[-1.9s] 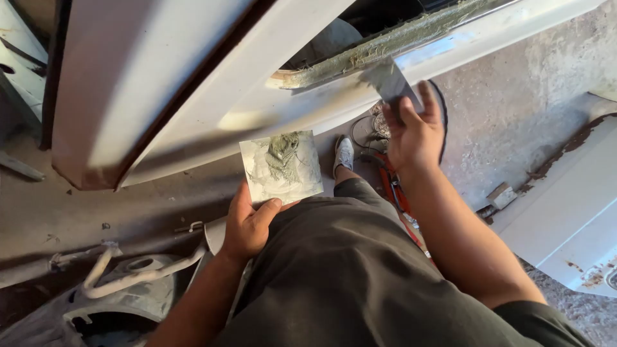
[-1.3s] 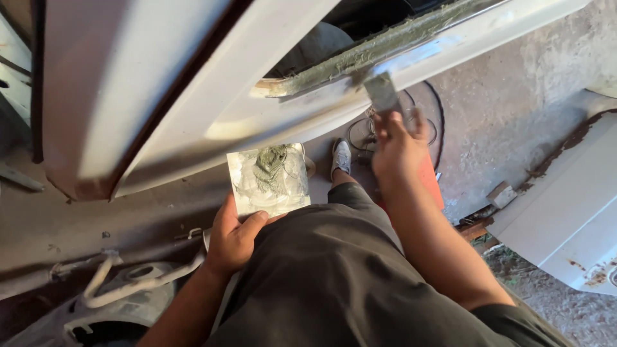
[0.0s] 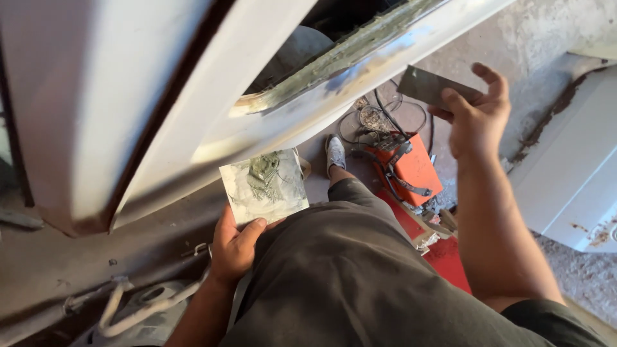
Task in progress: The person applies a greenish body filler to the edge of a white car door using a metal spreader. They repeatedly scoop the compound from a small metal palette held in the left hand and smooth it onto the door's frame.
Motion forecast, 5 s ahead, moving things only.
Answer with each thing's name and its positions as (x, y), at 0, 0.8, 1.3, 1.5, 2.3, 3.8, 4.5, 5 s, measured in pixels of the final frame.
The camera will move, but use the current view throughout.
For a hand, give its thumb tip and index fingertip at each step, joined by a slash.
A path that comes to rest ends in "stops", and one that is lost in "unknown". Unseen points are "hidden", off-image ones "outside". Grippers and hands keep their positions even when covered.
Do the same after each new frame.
square metal palette: (264, 187) (329, 133) (358, 113) (343, 121) (315, 166) (303, 173) (294, 181) (300, 179)
narrow metal spreader: (439, 91) (375, 134) (396, 141) (462, 91) (400, 45) (425, 87) (422, 23) (431, 36)
left hand: (263, 219)/(257, 196) (322, 168)/(315, 133) (364, 149)/(348, 102) (346, 157)/(330, 119) (312, 194)/(304, 169) (296, 199)/(293, 171) (286, 205)/(281, 180) (292, 204)/(286, 178)
right hand: (447, 92)/(473, 71) (396, 146)/(408, 128) (421, 140)/(429, 113) (471, 100)/(518, 61) (401, 63)/(405, 46) (431, 59)/(438, 42) (432, 17)/outside (439, 34)/outside

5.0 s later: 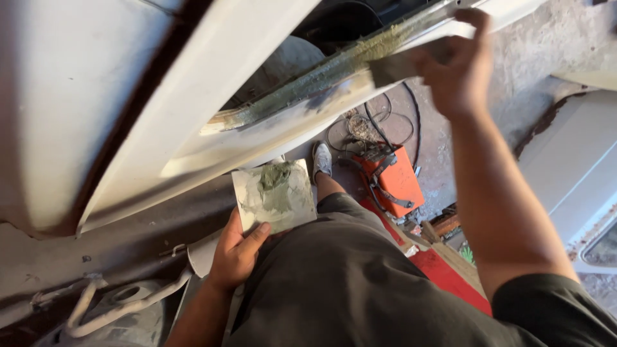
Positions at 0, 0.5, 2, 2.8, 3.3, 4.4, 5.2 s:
square metal palette: (275, 197) (273, 193) outside outside outside (545, 29) (368, 100)
narrow metal spreader: (411, 63) (506, 80) (574, 118) outside outside outside outside
left hand: (264, 223)/(261, 195) (262, 222)/(262, 191) (584, 154)/(590, 125) outside outside (511, 101)/(494, 85) (365, 137)/(350, 101)
right hand: (418, 61)/(452, 22) (521, 77)/(571, 56) (598, 122)/(604, 97) outside outside outside outside

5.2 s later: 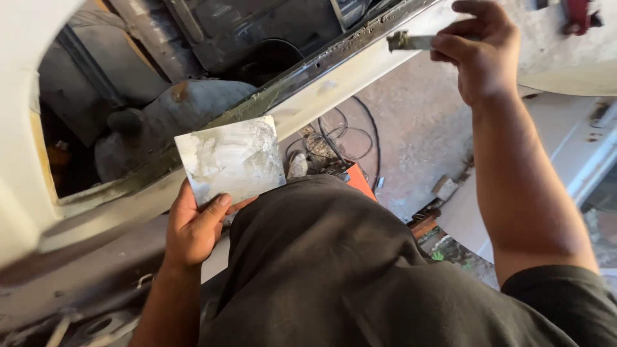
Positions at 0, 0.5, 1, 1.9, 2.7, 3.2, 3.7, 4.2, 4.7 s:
square metal palette: (231, 161) (225, 147) (214, 141) (283, 136) (260, 153) (279, 155) (253, 170) (252, 195) (269, 201)
narrow metal spreader: (426, 42) (407, 58) (435, 0) outside outside outside (349, 13) (334, 15) outside
left hand: (225, 198)/(218, 162) (212, 180)/(216, 147) (202, 177)/(200, 140) (301, 174)/(272, 151) (270, 190)/(249, 161) (290, 191)/(265, 164) (267, 203)/(244, 181) (270, 226)/(242, 204) (287, 233)/(255, 212)
right hand: (436, 40)/(453, 10) (429, 42)/(423, 12) (433, 5)/(445, 3) outside outside (424, 2)/outside (338, 36)/outside (332, 14)/(337, 6) outside

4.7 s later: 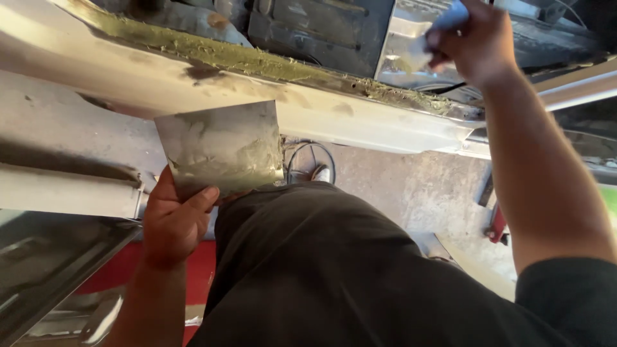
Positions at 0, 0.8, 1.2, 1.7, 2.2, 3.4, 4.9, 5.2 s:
square metal palette: (222, 149) (239, 142) (245, 145) (246, 126) (274, 123) (241, 128) (164, 62) (171, 59)
narrow metal spreader: (434, 36) (428, 84) (396, 68) (483, 118) (414, 178) hidden (351, 170) (350, 167)
left hand: (211, 191)/(199, 149) (222, 183)/(211, 137) (229, 185)/(217, 140) (230, 174)/(219, 126) (260, 160)/(253, 116) (228, 171)/(214, 120) (121, 94)/(141, 50) (132, 89)/(152, 43)
right hand: (426, 39)/(436, 36) (416, 79)/(411, 47) (391, 65)/(396, 51) (489, 110)/(496, 98) (412, 143)/(443, 114) (368, 143)/(403, 101) (355, 121)/(401, 98) (357, 119)/(409, 96)

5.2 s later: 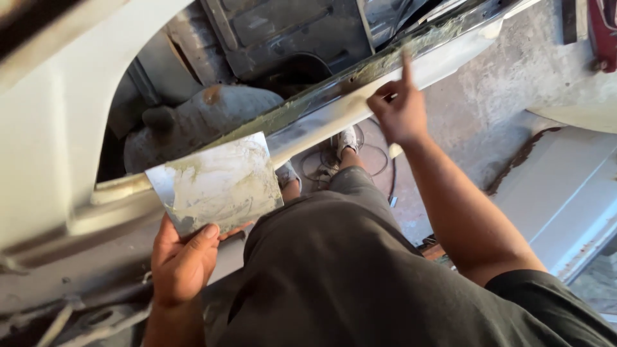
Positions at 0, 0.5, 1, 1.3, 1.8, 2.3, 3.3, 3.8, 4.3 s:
square metal palette: (216, 186) (225, 183) (223, 185) (216, 184) (210, 183) (206, 188) (203, 181) stops
left hand: (211, 227)/(198, 184) (217, 225)/(208, 183) (216, 228)/(206, 185) (209, 229)/(197, 185) (203, 229)/(191, 185) (199, 233)/(185, 189) (196, 227)/(180, 180) stops
right hand: (374, 100)/(411, 44) (353, 119)/(375, 66) (347, 125)/(359, 76) (338, 131)/(360, 68) (326, 138)/(351, 70) (325, 132)/(358, 68) (335, 148)/(333, 137) (306, 145)/(338, 78) (303, 168)/(288, 115)

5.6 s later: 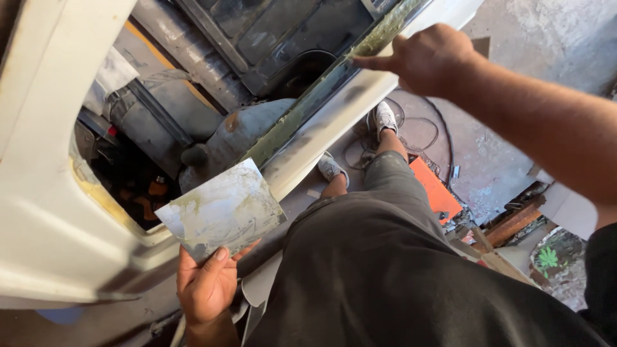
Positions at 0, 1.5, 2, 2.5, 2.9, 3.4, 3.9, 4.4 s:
square metal palette: (222, 211) (253, 172) stops
narrow metal spreader: (472, 48) hidden outside (547, 18) (527, 39) hidden hidden hidden
left hand: (224, 252)/(198, 211) (253, 212)/(227, 166) stops

